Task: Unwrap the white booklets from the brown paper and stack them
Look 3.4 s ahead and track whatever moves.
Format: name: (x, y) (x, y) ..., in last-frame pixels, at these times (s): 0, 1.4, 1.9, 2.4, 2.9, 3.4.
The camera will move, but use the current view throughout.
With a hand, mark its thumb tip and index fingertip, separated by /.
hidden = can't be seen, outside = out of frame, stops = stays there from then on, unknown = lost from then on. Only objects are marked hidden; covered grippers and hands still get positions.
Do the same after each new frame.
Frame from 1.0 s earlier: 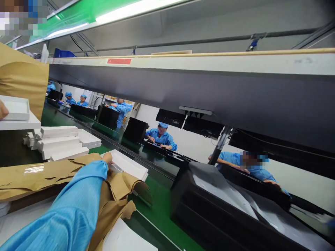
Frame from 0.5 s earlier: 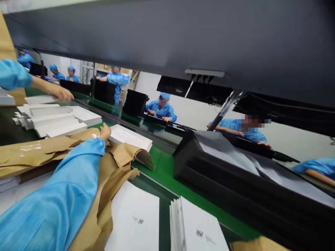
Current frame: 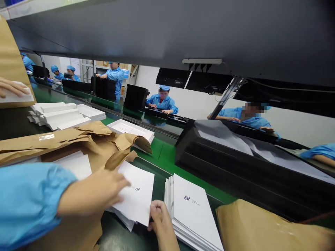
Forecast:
stack of white booklets: (134, 192) (130, 197) (128, 199) (139, 210) (147, 196) (172, 217)
left hand: (120, 195)/(132, 187) (125, 184)/(122, 168) unknown
right hand: (153, 203)/(149, 208) (139, 197)/(144, 183) (136, 198)/(150, 185) (145, 204)/(160, 187) (155, 189)/(169, 178) (178, 226)/(204, 183)

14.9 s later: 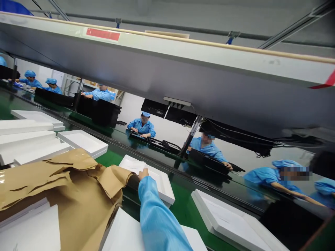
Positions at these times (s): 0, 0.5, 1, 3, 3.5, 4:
white booklet set: hidden (142, 175) (168, 196) stops

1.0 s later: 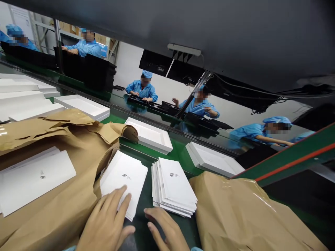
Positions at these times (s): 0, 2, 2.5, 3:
white warranty policy booklet: (126, 179) hidden (129, 207) (112, 206)
white manual booklet: (175, 181) (178, 180) (168, 190) (140, 202)
right hand: (150, 224)/(144, 213) (195, 189)/(196, 193) (194, 209)/(194, 209) unknown

